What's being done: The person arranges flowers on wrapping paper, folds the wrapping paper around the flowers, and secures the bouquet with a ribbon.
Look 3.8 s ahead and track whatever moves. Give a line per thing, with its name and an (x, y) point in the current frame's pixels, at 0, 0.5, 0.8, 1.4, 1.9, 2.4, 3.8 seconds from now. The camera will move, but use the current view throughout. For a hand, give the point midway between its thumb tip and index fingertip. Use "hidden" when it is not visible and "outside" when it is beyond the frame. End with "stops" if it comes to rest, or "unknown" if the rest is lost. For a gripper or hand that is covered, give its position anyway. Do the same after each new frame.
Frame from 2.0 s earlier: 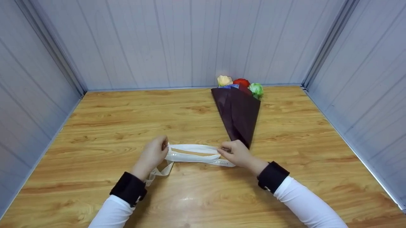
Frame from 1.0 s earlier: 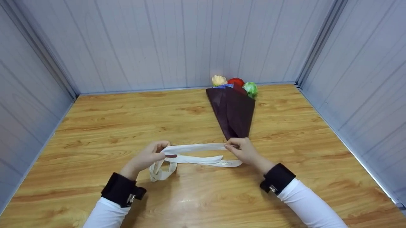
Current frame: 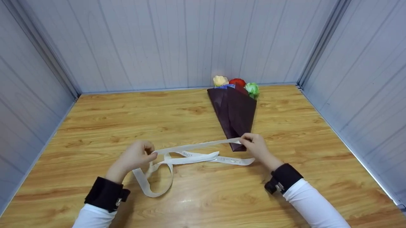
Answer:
white printed ribbon: (192, 148) (191, 144) (193, 153) (203, 159) (198, 149) (191, 144) hidden
left hand: (151, 155) (134, 145) (166, 142) (214, 160) (194, 150) (148, 144) unknown
right hand: (238, 141) (247, 136) (234, 141) (219, 156) (229, 146) (241, 143) unknown

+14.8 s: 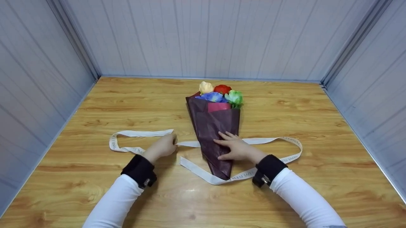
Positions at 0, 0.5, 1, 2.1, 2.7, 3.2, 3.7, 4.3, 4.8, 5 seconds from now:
white printed ribbon: (193, 144) (194, 144) (194, 143) (208, 135) (210, 139) (222, 133) (220, 131) stops
left hand: (174, 145) (169, 148) (161, 146) (211, 125) (223, 123) (228, 124) (227, 121) stops

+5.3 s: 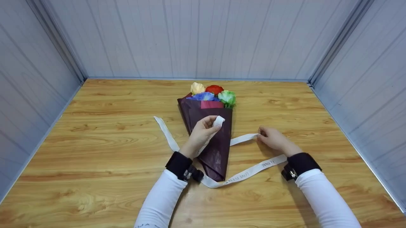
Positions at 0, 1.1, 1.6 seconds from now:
white printed ribbon: (214, 132) (226, 130) hidden
right hand: (256, 137) (233, 130) unknown

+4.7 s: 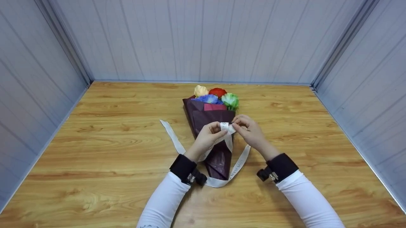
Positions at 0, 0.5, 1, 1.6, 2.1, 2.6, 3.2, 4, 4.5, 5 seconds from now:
white printed ribbon: (228, 130) (227, 130) (226, 131) (228, 135) (229, 136) (228, 137) stops
left hand: (225, 130) (223, 130) (221, 132) (222, 135) (223, 137) (221, 135) (212, 127) (210, 125) stops
right hand: (229, 126) (223, 132) (227, 129) (228, 129) (227, 128) (227, 127) (230, 125) (233, 130) (235, 128) (238, 127)

